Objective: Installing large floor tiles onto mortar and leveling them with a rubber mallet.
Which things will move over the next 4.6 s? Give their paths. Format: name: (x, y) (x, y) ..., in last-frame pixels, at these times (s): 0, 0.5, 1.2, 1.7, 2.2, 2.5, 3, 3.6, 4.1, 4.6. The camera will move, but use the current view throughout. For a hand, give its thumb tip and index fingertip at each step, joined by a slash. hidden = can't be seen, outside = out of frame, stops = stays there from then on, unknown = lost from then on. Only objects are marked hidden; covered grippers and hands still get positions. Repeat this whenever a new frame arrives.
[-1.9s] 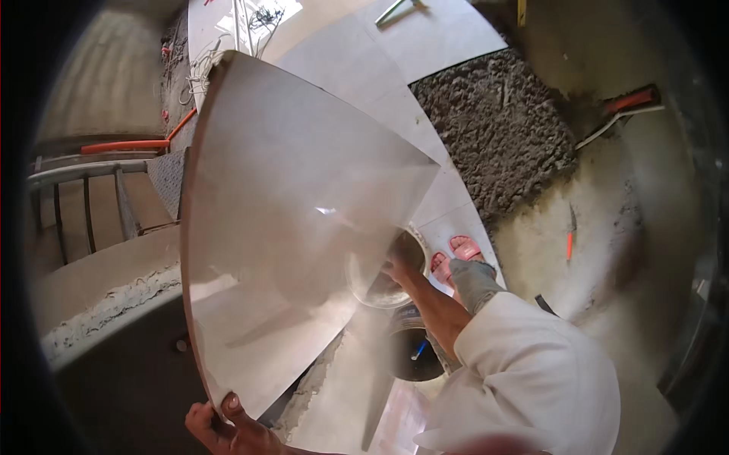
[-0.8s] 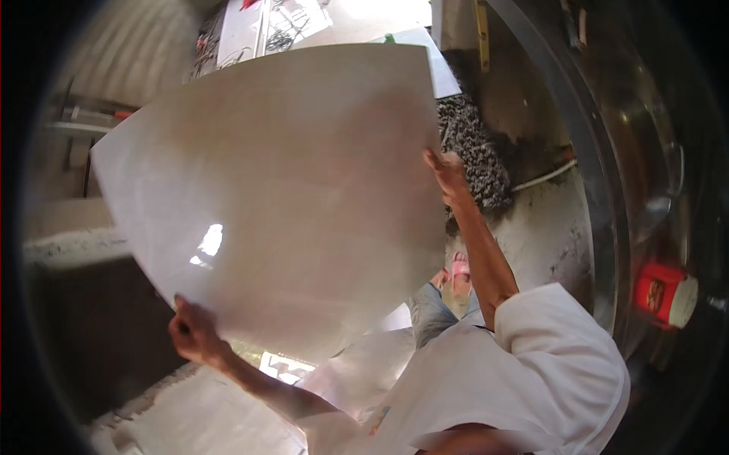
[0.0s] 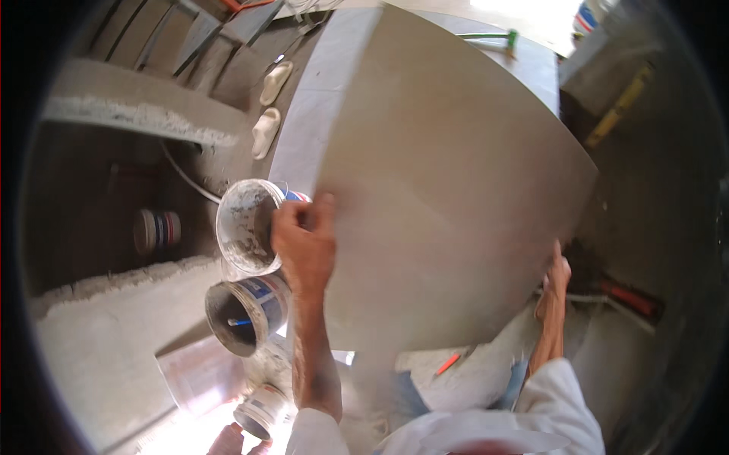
large light grey floor tile: (444, 199) (477, 250) (480, 217) (477, 201) (481, 198) (480, 199) (473, 200) (472, 198) (471, 200) (476, 186)
left hand: (328, 198)/(312, 215) (410, 232)/(396, 236) (401, 191)/(388, 200) (404, 168)/(395, 177) (404, 165)/(395, 174) (401, 166)/(393, 175) (399, 165)/(393, 173) (399, 167)/(393, 176) (400, 154)/(387, 160) (420, 240)/(391, 227)
right hand: (557, 244)/(551, 256) (558, 286)/(554, 291) (554, 236)/(552, 244) (557, 212)/(554, 219) (560, 209)/(558, 216) (556, 208)/(553, 216) (548, 209)/(545, 218) (548, 205)/(545, 215) (554, 204)/(560, 215) (513, 227)/(530, 205)

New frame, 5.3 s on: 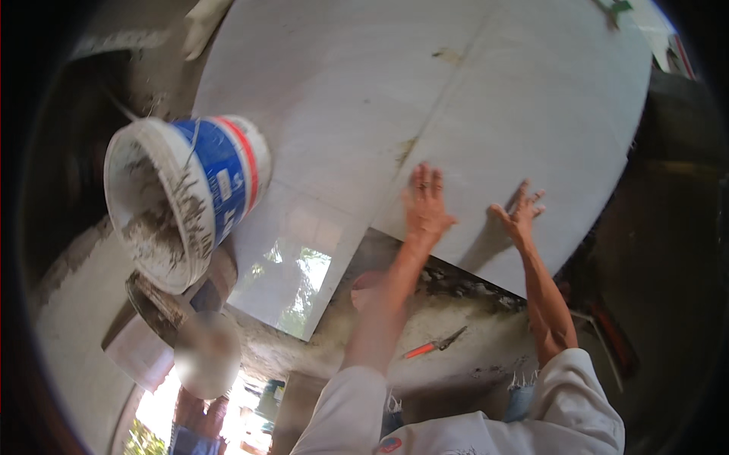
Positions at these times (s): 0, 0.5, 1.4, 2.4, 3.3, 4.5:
left hand: (457, 219)/(439, 172) (514, 187)/(512, 121) (514, 185)/(512, 119) (516, 170)/(510, 133) (479, 186)/(484, 153) (482, 135)/(495, 114)
right hand: (493, 205)/(529, 179) (545, 185)/(569, 172) (557, 185)/(577, 169) (537, 160)/(565, 160) (521, 166)/(553, 162) (576, 133)/(596, 137)

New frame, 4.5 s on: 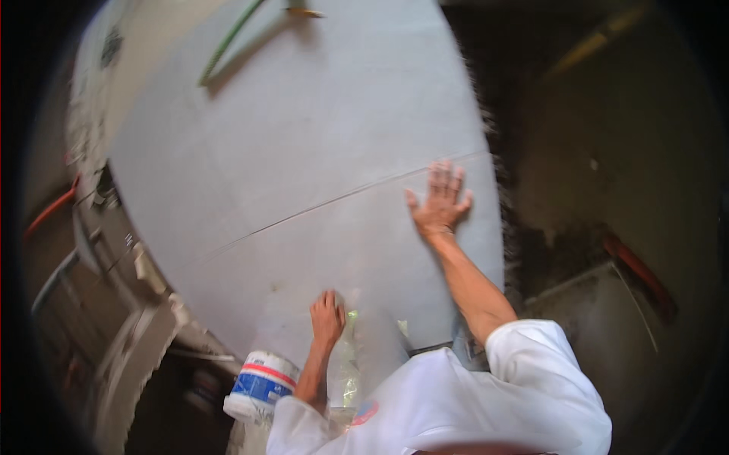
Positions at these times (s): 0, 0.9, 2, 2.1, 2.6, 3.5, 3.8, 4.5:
green rubber mallet: (246, 20) (241, 82) (369, 346) (358, 366) (414, 278) (389, 287) (412, 249) (418, 277)
left hand: (338, 299)/(331, 282) (259, 128)/(242, 130) (372, 338)/(363, 337) (386, 341)/(375, 336) (413, 284)/(402, 285) (397, 290)/(388, 286) (408, 268)/(398, 270) (408, 284)/(402, 285)

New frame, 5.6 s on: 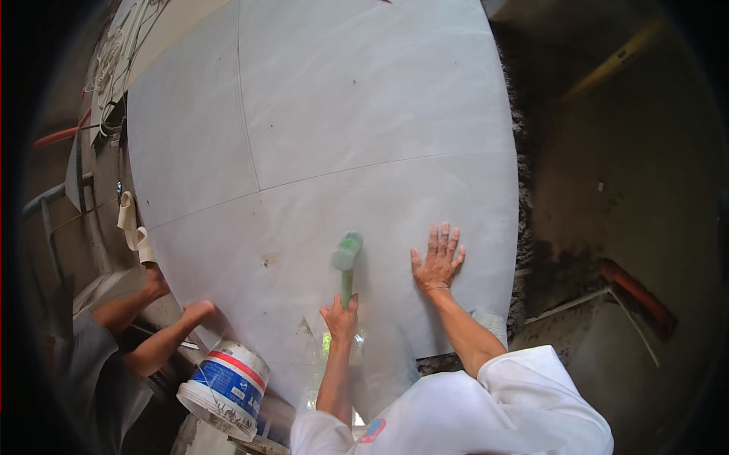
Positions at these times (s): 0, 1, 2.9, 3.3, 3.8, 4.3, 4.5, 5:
green rubber mallet: (346, 267) (319, 244) (468, 285) (458, 330) (451, 359) (454, 332) (455, 359) (466, 334)
left hand: (355, 304)/(347, 304) (335, 280)/(334, 286) (446, 319)/(433, 321) (431, 360)/(423, 358) (434, 373)/(422, 368) (433, 357)/(419, 359) (439, 369)/(426, 364) (438, 363)/(424, 360)
right hand: (413, 251)/(435, 226) (421, 228)/(444, 207) (474, 323)/(483, 290) (485, 310)/(487, 281) (498, 304)/(485, 281) (499, 303)/(484, 281) stops

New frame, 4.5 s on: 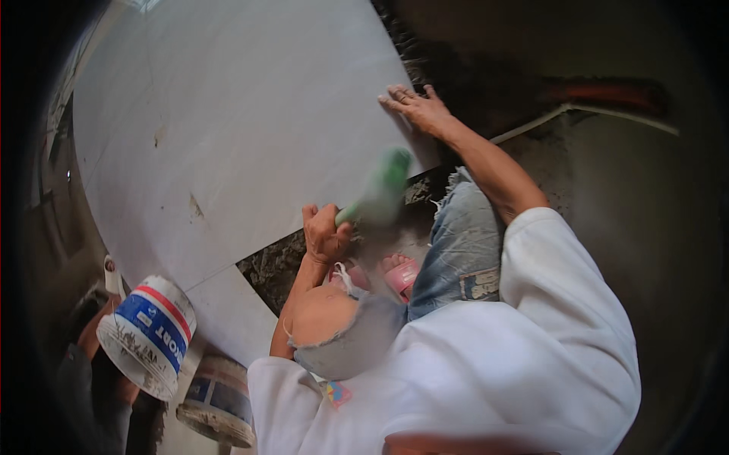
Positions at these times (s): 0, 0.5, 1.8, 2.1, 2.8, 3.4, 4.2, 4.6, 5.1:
green rubber mallet: (376, 196) (377, 155) (314, 112) (289, 88) (231, 119) (260, 190) (208, 141) stops
left hand: (356, 213)/(340, 217) (353, 207)/(339, 217) (302, 165)/(301, 179) (278, 137)/(283, 154) (255, 157)/(248, 173) (272, 222)/(266, 233) (226, 174)/(224, 187) (244, 169)/(231, 184) (239, 160)/(226, 172)
right hand: (417, 123)/(382, 99) (417, 117)/(384, 100) (420, 139)/(383, 101) (419, 139)/(383, 101) (324, 139)/(291, 90) (324, 132)/(288, 87) (271, 138)/(281, 93) (276, 138)/(290, 102) (292, 140)/(292, 95)

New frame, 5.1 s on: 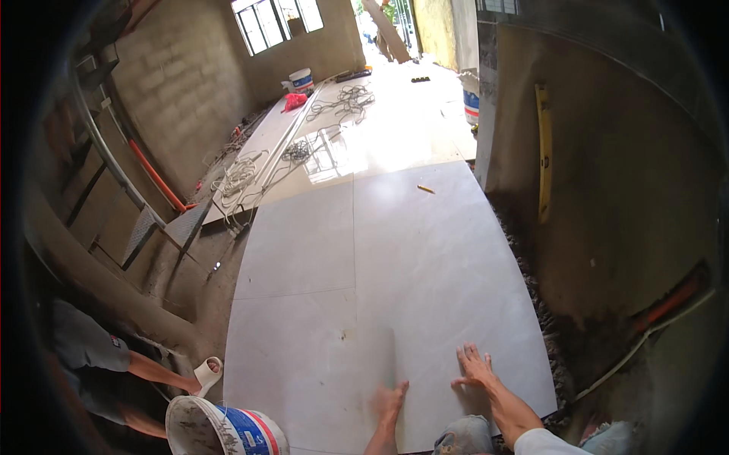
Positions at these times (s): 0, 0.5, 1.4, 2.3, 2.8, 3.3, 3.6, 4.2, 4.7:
green rubber mallet: (387, 355) (381, 359) (417, 402) (467, 374) (469, 402) (471, 388) (471, 405) (443, 364) (415, 368)
left hand: (405, 382)/(386, 385) (410, 389)/(394, 396) (455, 390)/(458, 404) (500, 360)/(510, 370) (500, 384)/(502, 402) (497, 385)/(499, 401) (500, 394)/(508, 405) (469, 371)/(482, 379) (448, 371)/(455, 382)
right hand: (451, 381)/(459, 348) (468, 355)/(466, 325) (459, 304)/(447, 280) (465, 298)/(457, 272) (467, 294)/(459, 270) (467, 300)/(458, 272) (500, 300)/(481, 270) (505, 309)/(482, 277) unknown

